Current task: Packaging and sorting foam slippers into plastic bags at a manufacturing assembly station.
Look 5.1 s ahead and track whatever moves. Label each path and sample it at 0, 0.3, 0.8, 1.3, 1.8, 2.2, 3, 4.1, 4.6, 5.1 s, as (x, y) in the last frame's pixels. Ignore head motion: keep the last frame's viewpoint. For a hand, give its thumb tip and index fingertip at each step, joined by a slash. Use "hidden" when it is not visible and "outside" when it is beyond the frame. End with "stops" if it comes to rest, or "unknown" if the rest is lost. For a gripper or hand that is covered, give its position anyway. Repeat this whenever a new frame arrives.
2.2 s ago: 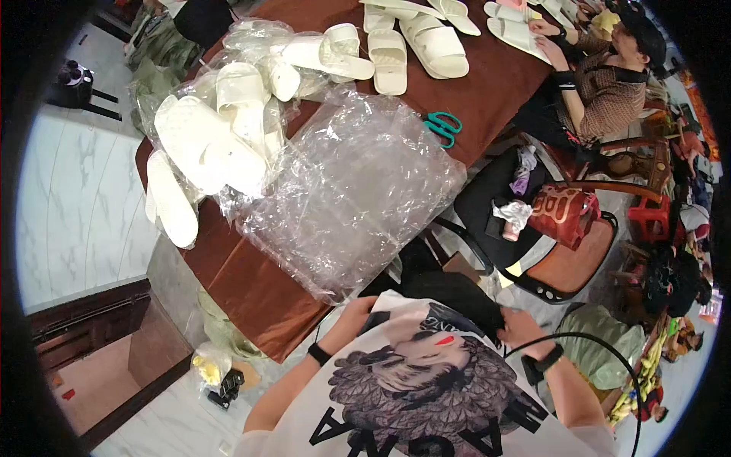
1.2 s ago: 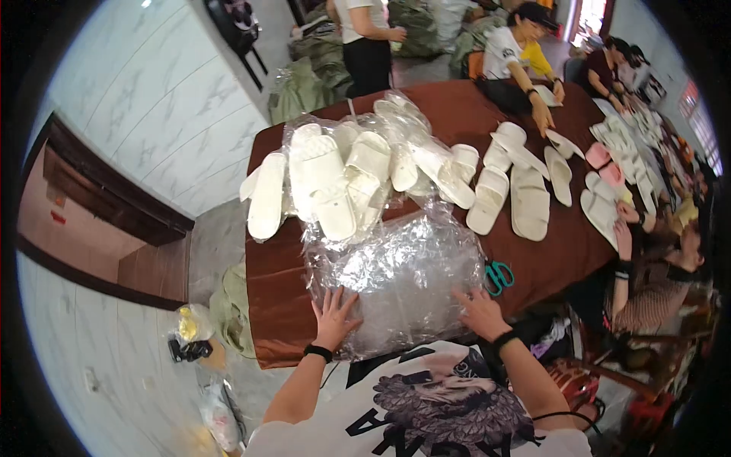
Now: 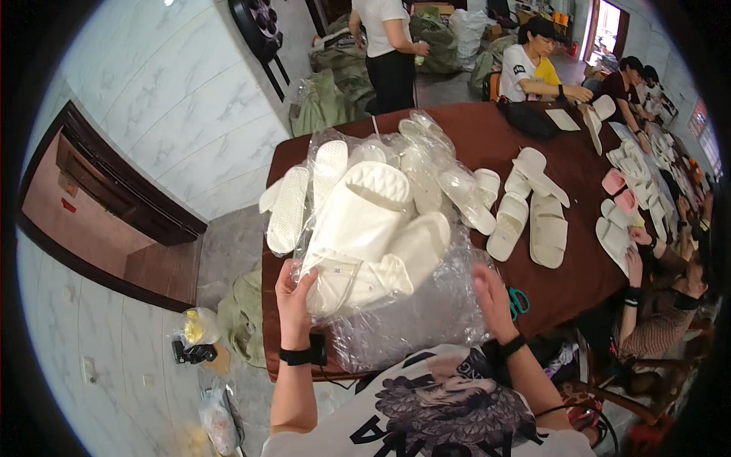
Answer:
green-handled scissors: (517, 300) (517, 300) (517, 300) (517, 300) (517, 300) (517, 300) (517, 300) (508, 296) (451, 298) (446, 292)
pair of white slippers: (365, 242) (404, 294) (410, 308) (409, 307) (399, 312) (329, 327) (405, 286) (412, 298) (410, 292) (406, 297)
clear plastic bag: (365, 242) (404, 294) (408, 308) (408, 306) (410, 306) (410, 295) (439, 320) hidden hidden hidden
left hand: (315, 271)/(308, 266) (356, 296)/(355, 285) (356, 321)/(353, 324) (372, 332)/(370, 332) (360, 325)/(357, 330) (285, 342)/(287, 342) (365, 304)/(370, 304) (413, 294)/(410, 291) (411, 289)/(408, 286) (385, 288)/(382, 288)
right hand: (476, 284)/(478, 266) (466, 296)/(470, 295) (464, 290)/(470, 279) (454, 281)/(458, 279) (464, 279)/(467, 280) (462, 278)/(465, 280) (462, 283)/(461, 278) (512, 307)/(517, 285) (461, 313)/(457, 290) (459, 302)/(454, 284)

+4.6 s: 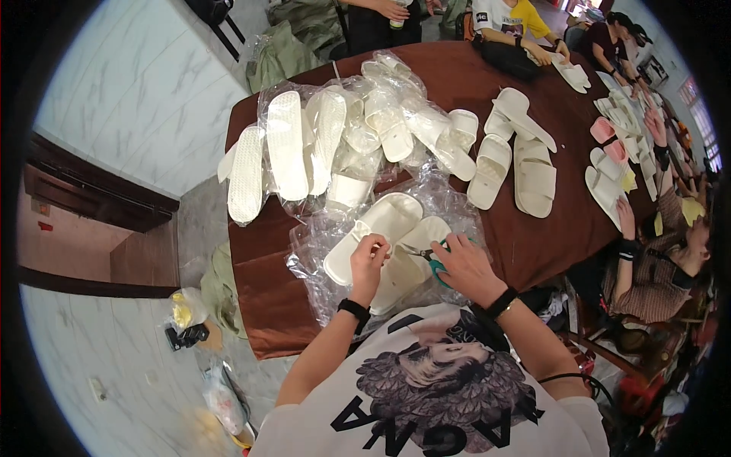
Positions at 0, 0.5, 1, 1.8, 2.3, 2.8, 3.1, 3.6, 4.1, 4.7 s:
green-handled scissors: (432, 257) (427, 249) (515, 240) (487, 253) stops
pair of white slippers: (388, 246) (386, 251) (419, 243) (398, 241) (414, 237) (404, 196) (471, 173) (569, 142) stops
pair of white slippers: (304, 144) (304, 144) (304, 144) (304, 144) (304, 144) (304, 144) (304, 144) (304, 144) (306, 137) (411, 243)
clear plastic bag: (304, 144) (304, 144) (304, 144) (304, 144) (304, 144) (304, 144) (304, 144) (304, 144) (305, 136) (400, 242)
left hand: (387, 247)/(384, 244) (357, 250)/(354, 250) (210, 315)/(209, 314) (359, 238)/(350, 218) (361, 241)/(355, 227) (401, 243)/(389, 224) (422, 257)/(426, 244) (291, 206)/(292, 198) (312, 170)/(267, 160) (365, 307)/(369, 292)
right hand: (444, 272)/(439, 248) (441, 260)/(435, 239) (516, 242)/(519, 227) (429, 260)/(441, 234) (460, 254)/(464, 253) (458, 247)/(451, 239) (501, 211)/(496, 204) (571, 164)/(566, 158) (503, 222)/(497, 219) (473, 200)/(457, 197)

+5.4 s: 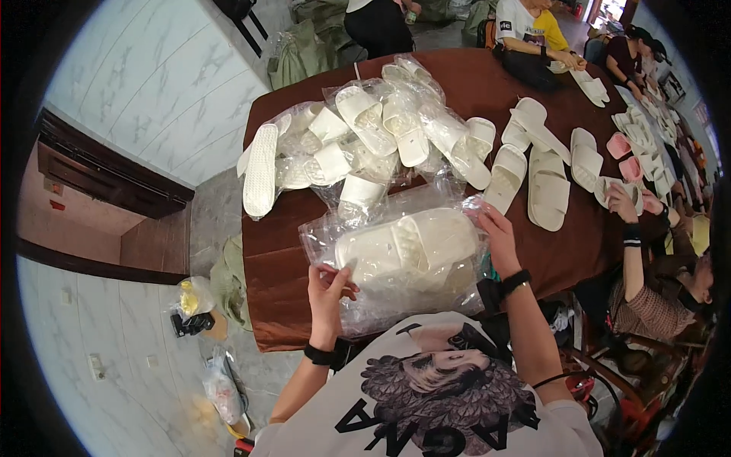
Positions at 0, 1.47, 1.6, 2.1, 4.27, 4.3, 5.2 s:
pair of white slippers: (409, 251) (370, 196) (445, 186) (568, 178) (564, 155) stops
pair of white slippers: (457, 149) (457, 149) (457, 149) (457, 149) (401, 280) (400, 279) (411, 270)
clear plastic bag: (405, 257) (428, 295) (428, 295) (428, 295) hidden hidden hidden
clear plastic bag: (452, 146) (452, 146) (452, 146) (452, 146) (392, 267) (391, 267) (402, 259)
left hand: (345, 270)/(343, 263) (268, 222)/(277, 208) (366, 186)/(376, 172) (408, 166)/(409, 159) (360, 301)/(355, 289) (362, 301)/(357, 287) (385, 300)/(372, 278)
right hand: (481, 216)/(474, 204) (447, 212)/(440, 193) (502, 190)/(491, 184) (586, 205)/(588, 203) (447, 240)/(448, 243) (446, 240)/(447, 243) (453, 236)/(455, 236)

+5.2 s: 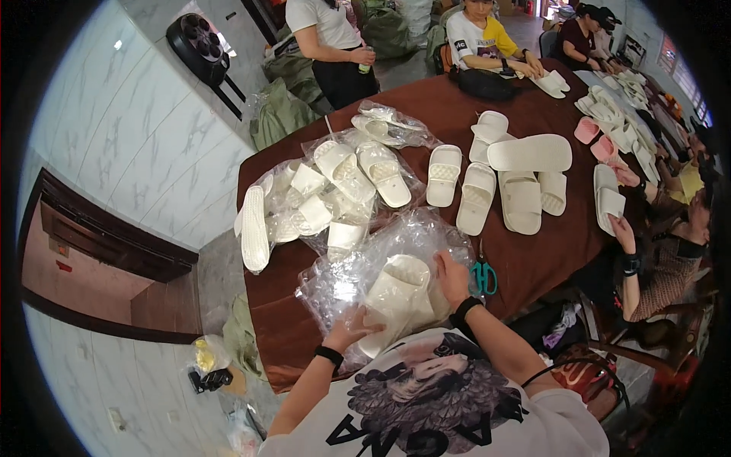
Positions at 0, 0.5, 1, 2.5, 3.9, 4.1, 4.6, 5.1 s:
pair of white slippers: (400, 299) (402, 306) (369, 309) (485, 145) hidden hidden hidden hidden
pair of white slippers: (254, 227) (254, 227) (254, 227) (254, 227) (222, 240) (295, 235) (400, 279) (401, 285)
clear plastic bag: (256, 227) (256, 227) (256, 227) (256, 227) (204, 253) (268, 258) (386, 291) (391, 288)
left hand: (383, 331)/(369, 313) (383, 336)/(365, 324) (339, 332)/(332, 334) (381, 260)/(384, 254) (241, 278)/(233, 270) (318, 296)/(311, 282) (344, 314)/(349, 308) (341, 300)/(343, 293)
right hand: (436, 261)/(438, 261) (435, 261)/(437, 262) (440, 255)/(443, 258) (528, 142)/(523, 134) (380, 267)/(373, 253) (370, 242)/(368, 233) (448, 266)/(447, 257) (455, 264)/(451, 259)

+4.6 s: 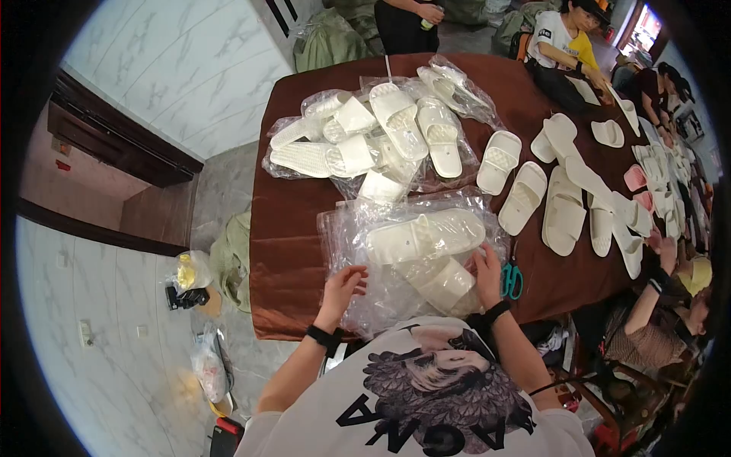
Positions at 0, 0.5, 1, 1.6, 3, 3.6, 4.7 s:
green-handled scissors: (511, 278) (511, 278) (511, 278) (511, 278) (510, 274) (484, 283) (511, 275)
pair of white slippers: (428, 254) (428, 262) (427, 258) (327, 261) (404, 259) (400, 257) (393, 262)
clear plastic bag: (411, 263) (421, 263) (429, 261) (429, 255) (471, 247) stops
left hand: (358, 274)/(364, 268) (358, 258)/(361, 250) (378, 262)/(374, 250) (270, 275)/(271, 271) (416, 268)/(407, 257) (435, 249)/(438, 253) (242, 283)/(239, 280)
right hand: (476, 255)/(477, 244) (483, 255)/(479, 248) (483, 254)/(477, 251) (477, 250)/(476, 246) (507, 288)/(520, 265) (475, 286)/(472, 273) (513, 268)/(519, 255)

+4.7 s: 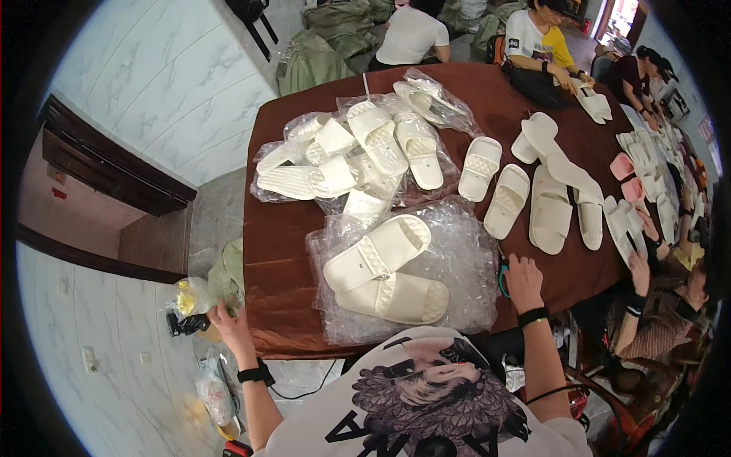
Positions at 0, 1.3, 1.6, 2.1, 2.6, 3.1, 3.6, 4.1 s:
pair of white slippers: (385, 274) (395, 236) (436, 223) (566, 180) (579, 162) stops
pair of white slippers: (377, 138) (377, 138) (377, 138) (377, 138) (377, 138) (377, 138) (377, 138) (393, 133)
clear plastic bag: (434, 263) (434, 263) (434, 263) (434, 263) (492, 260) (446, 237) (427, 258) (424, 264)
left hand: (238, 302)/(235, 299) (371, 248)/(368, 233) (411, 268)/(411, 252) (345, 266)/(346, 257) (375, 186)/(372, 179) (389, 164)/(385, 162) (375, 172)/(377, 172) (385, 171)/(380, 170)
right hand: (505, 271)/(511, 258) (438, 314)/(441, 300) (438, 267)/(446, 257) (560, 181)/(562, 171) (490, 261)/(489, 240) (485, 211)/(481, 199) (429, 282)/(427, 263) (395, 307)/(387, 283)

